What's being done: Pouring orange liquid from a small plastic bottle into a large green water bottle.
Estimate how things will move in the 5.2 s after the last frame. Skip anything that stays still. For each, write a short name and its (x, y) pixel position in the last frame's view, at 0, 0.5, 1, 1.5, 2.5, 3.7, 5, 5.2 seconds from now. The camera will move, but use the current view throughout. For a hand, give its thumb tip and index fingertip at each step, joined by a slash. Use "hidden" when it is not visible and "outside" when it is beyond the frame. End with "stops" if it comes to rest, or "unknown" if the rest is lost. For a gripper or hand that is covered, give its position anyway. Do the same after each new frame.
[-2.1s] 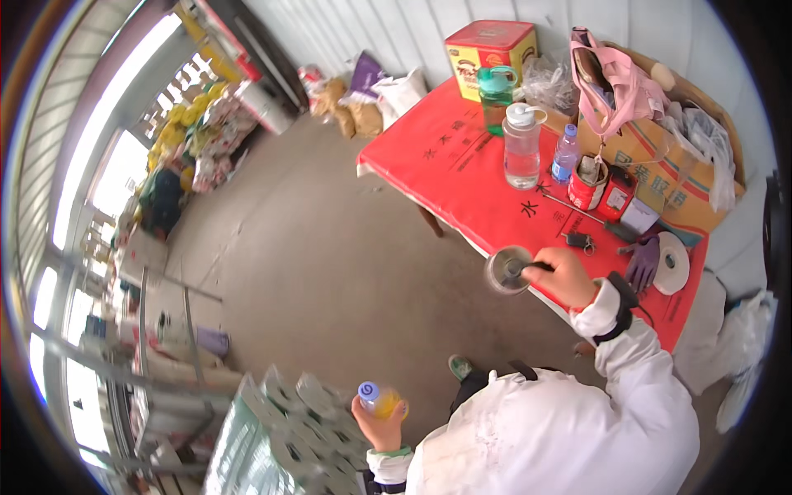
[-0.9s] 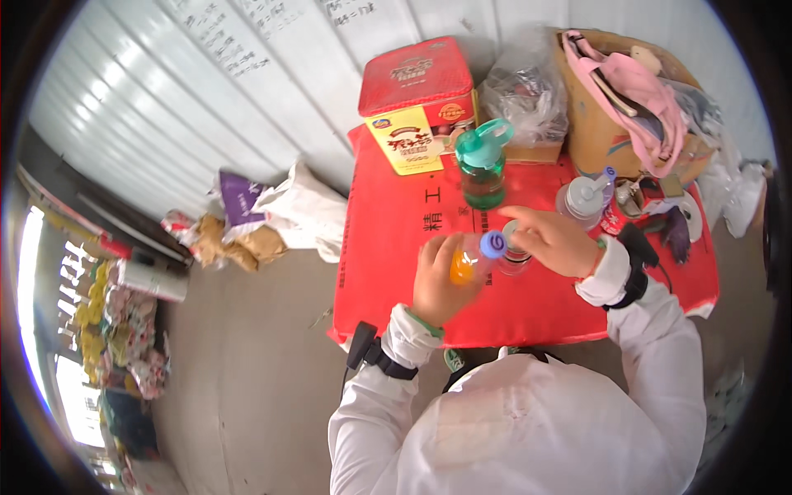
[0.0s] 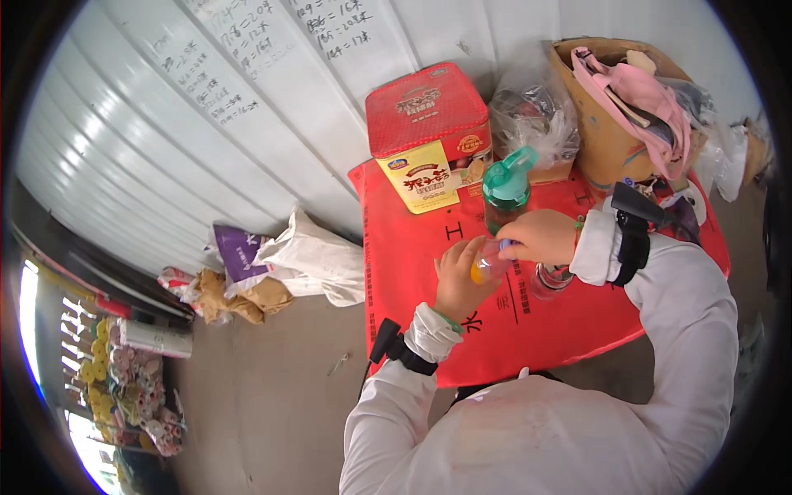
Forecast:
small plastic bottle of orange drink: (489, 264) (465, 271) (463, 284) stops
small blue bottle cap: (509, 250) (508, 314) (498, 329) stops
large green water bottle: (505, 207) (505, 207) (498, 214) (508, 219) (418, 215) (603, 443) (561, 453) (562, 461)
mint green bottle lid with handle: (509, 174) (509, 174) (501, 181) (498, 192) (397, 189) hidden (606, 481) outside
left hand: (495, 279)/(481, 237) (481, 291)/(467, 252) (447, 313)/(430, 260) (468, 235)/(449, 197) (412, 232)/(429, 182) outside (648, 451)/outside outside
right hand: (508, 263)/(503, 244) (501, 326)/(502, 308) (486, 214)/(488, 176) (490, 198)/(512, 186) (385, 210)/(428, 179) unknown

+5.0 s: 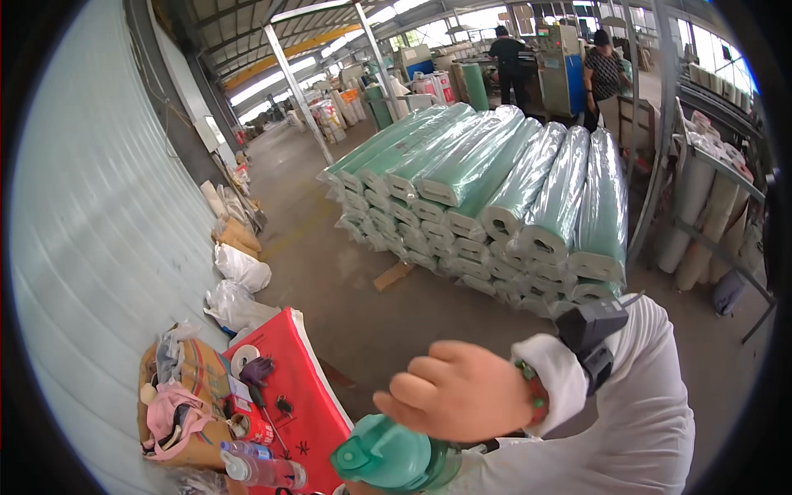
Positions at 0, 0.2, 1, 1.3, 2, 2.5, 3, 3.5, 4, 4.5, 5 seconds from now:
large green water bottle: (421, 464) (429, 460) (396, 474) (397, 472) outside outside outside outside outside (462, 468) (437, 493)
mint green bottle lid with handle: (384, 452) (404, 445) (378, 439) (368, 408) (330, 439) (312, 457) stops
left hand: (336, 439)/(383, 420) (362, 444)/(420, 422) (363, 474)/(383, 428) outside/(368, 448) outside outside outside outside outside outside outside
right hand: (408, 414)/(407, 403) (397, 401)/(387, 384) (428, 449)/(402, 439) (366, 370)/(355, 365) (329, 422)/(334, 426) (343, 462)/(312, 450) (328, 462)/(337, 490) (367, 485)/outside outside/(381, 486) (506, 478)/(446, 426) outside/(422, 458)

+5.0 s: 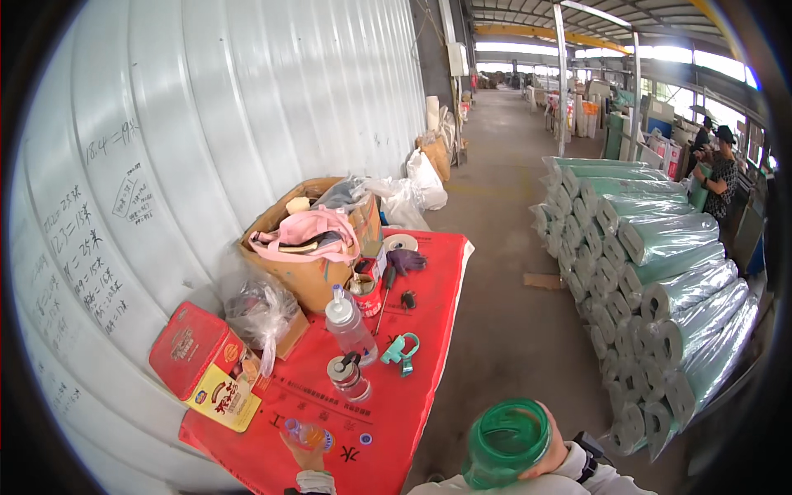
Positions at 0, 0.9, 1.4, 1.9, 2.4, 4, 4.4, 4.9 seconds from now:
small plastic bottle of orange drink: (306, 436) (360, 428) (442, 440) (490, 430) (524, 412) (482, 418) (482, 420) (493, 422)
large green water bottle: (505, 443) (519, 446) (527, 447) (568, 437) (581, 436) hidden (545, 437) (558, 440)
left hand: (324, 442)/(279, 430) (379, 435)/(353, 421) (464, 457)/(447, 423) (503, 451)/(498, 408) (519, 434)/(521, 389) (469, 437)/(471, 400) (468, 437)/(473, 400) (481, 441)/(489, 403)
right hand: (517, 479)/(522, 407) (544, 476)/(524, 419) (538, 482)/(553, 409) (576, 465)/(585, 400) (601, 460)/(592, 397) unknown

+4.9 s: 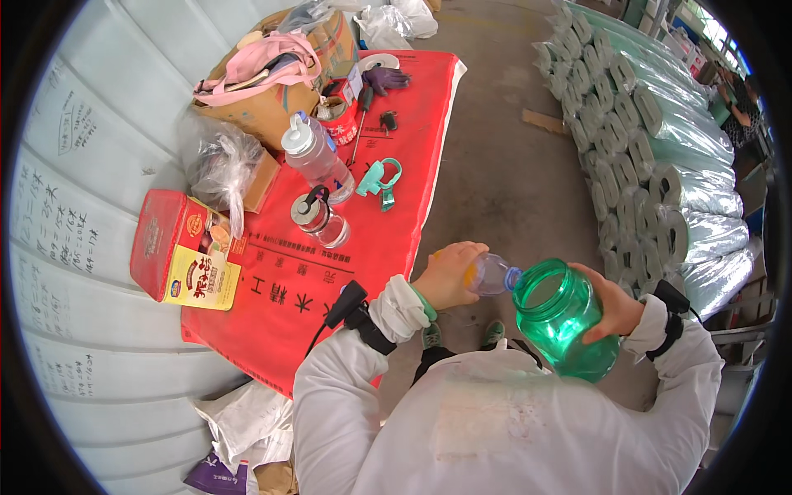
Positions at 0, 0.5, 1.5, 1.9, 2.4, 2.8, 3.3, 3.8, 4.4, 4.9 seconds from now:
small plastic bottle of orange drink: (489, 275) (501, 275) (504, 267) (503, 265) (501, 265) (499, 264) (498, 266) stops
large green water bottle: (564, 319) (577, 318) (583, 307) stops
left hand: (474, 298)/(485, 250) (485, 298)/(497, 249) (488, 293)/(499, 241) (488, 290)/(497, 241) unknown
right hand: (580, 345)/(567, 267) (592, 342)/(579, 264) (599, 333)/(581, 250) (600, 328)/(582, 246) stops

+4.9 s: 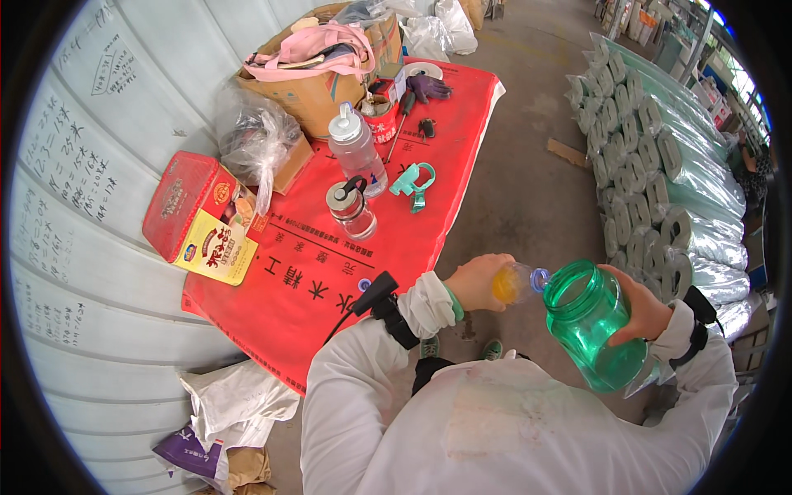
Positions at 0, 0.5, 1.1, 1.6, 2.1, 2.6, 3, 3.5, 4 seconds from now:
small plastic bottle of orange drink: (516, 283) (515, 285) (516, 285) (517, 287) (517, 288) (517, 290) (518, 288) (529, 273) (480, 309)
large green water bottle: (594, 325) (593, 325) (595, 326) (596, 327) (596, 326) (596, 327) (596, 324) (614, 310) (602, 307)
left hand: (501, 306)/(511, 270) (501, 307)/(511, 271) (503, 308)/(511, 274) (504, 309)/(516, 274) (503, 312)/(515, 276) (504, 313)/(514, 278) (507, 311)/(517, 279) (533, 304)/(527, 256) (490, 324)/(478, 292)
right hand: (607, 347)/(600, 266) (606, 348)/(600, 267) (607, 346)/(600, 266) (608, 347)/(602, 265) (607, 349)/(602, 265) (607, 350)/(602, 265) (608, 349)/(604, 263) (619, 365)/(637, 272) (611, 343)/(636, 280)

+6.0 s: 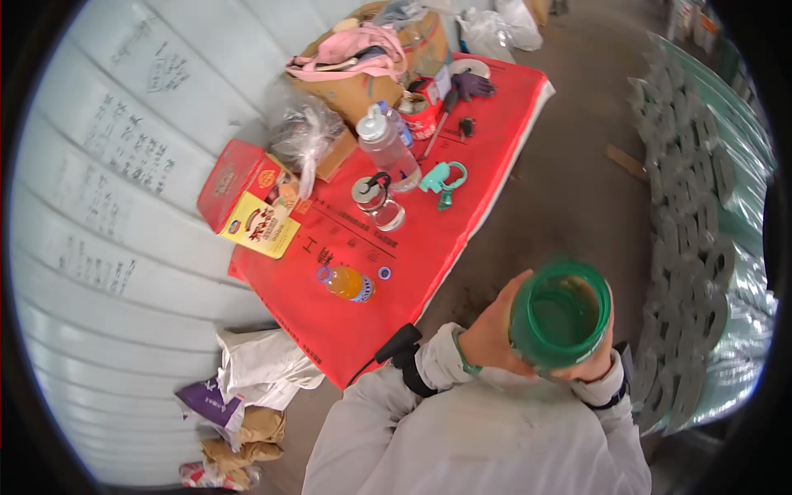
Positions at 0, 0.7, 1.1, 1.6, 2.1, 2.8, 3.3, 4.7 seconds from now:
large green water bottle: (561, 318) (441, 296) (414, 305) (458, 284) (557, 297) (549, 271) (554, 234) (571, 301)
mint green bottle lid with handle: (443, 179) (443, 179) (439, 186) (500, 158) (606, 240) (554, 215) (566, 197) (657, 283)
left hand: (528, 380)/(526, 273) (441, 341)/(431, 268) (412, 341)/(399, 278) (446, 329)/(448, 255) (543, 333)/(556, 250) (544, 315)/(524, 227) (548, 285)/(522, 199) (559, 347)/(581, 266)
right hand: (554, 380)/(593, 273) (479, 222)/(475, 195) (457, 206)/(453, 186) (523, 137)/(523, 152) (608, 264)/(612, 224) (562, 226)/(584, 208) (563, 190)/(587, 178) (639, 286)/(625, 238)

